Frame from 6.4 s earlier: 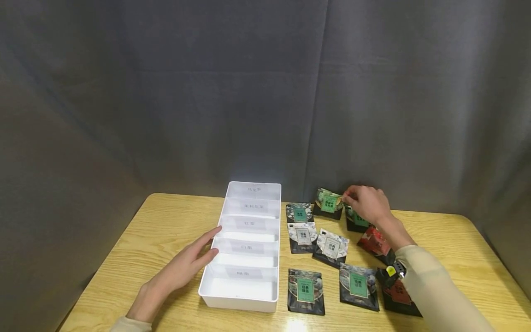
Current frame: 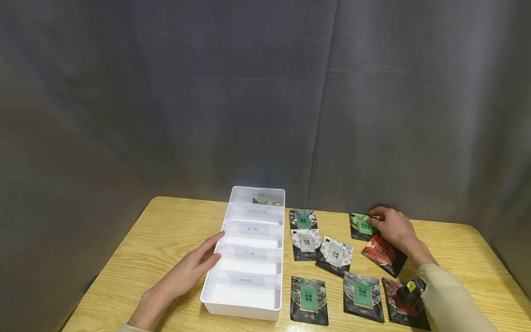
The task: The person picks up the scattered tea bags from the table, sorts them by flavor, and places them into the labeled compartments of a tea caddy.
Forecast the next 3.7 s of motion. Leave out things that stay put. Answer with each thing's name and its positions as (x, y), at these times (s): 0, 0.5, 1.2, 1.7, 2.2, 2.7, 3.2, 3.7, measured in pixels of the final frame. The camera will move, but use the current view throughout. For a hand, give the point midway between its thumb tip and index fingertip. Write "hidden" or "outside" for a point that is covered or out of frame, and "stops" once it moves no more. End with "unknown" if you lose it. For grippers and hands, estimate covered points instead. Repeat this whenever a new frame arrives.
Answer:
light green tea bag: (363, 227) (364, 226) (364, 225) (360, 217) (350, 200) (334, 194) (323, 193) (303, 190)
right hand: (364, 213) (367, 215) (371, 217) (370, 208) (364, 198) (351, 193) (337, 190) (318, 186)

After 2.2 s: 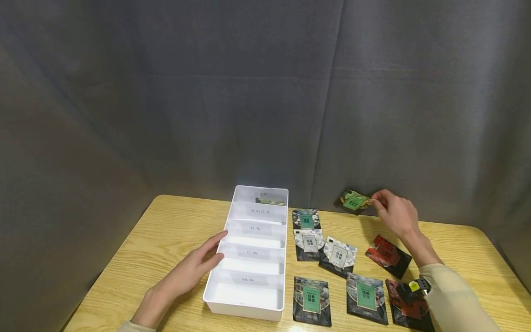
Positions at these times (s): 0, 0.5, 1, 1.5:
light green tea bag: (354, 201) (338, 195) (327, 194) (307, 190)
right hand: (368, 199) (355, 193) (341, 191) (322, 186)

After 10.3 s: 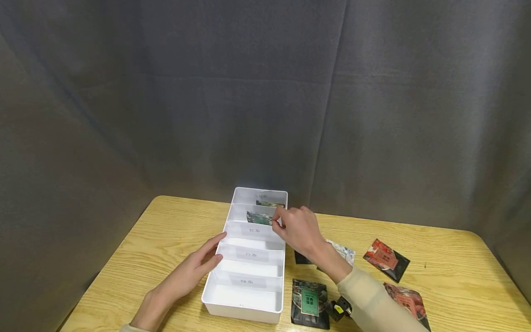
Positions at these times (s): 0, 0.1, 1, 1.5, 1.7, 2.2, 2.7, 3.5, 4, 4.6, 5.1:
right hand: (275, 217) (276, 219) (276, 220) (286, 214) (290, 216) (297, 223) (318, 227) (365, 233) (379, 241) (380, 246) (383, 242)

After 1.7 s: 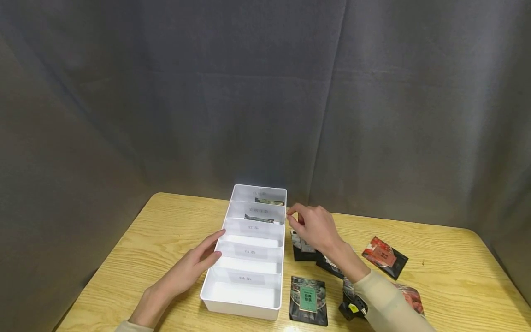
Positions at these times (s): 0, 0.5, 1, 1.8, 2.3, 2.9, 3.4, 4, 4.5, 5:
red tea bag: (385, 257) (385, 257) (385, 257) (385, 257) (383, 256) (383, 256) (383, 254) (369, 227) (338, 215) (301, 216)
right hand: (289, 213) (296, 221) (317, 224) (364, 230) (377, 239) (378, 243) (381, 240) (372, 223) (345, 214) (312, 213)

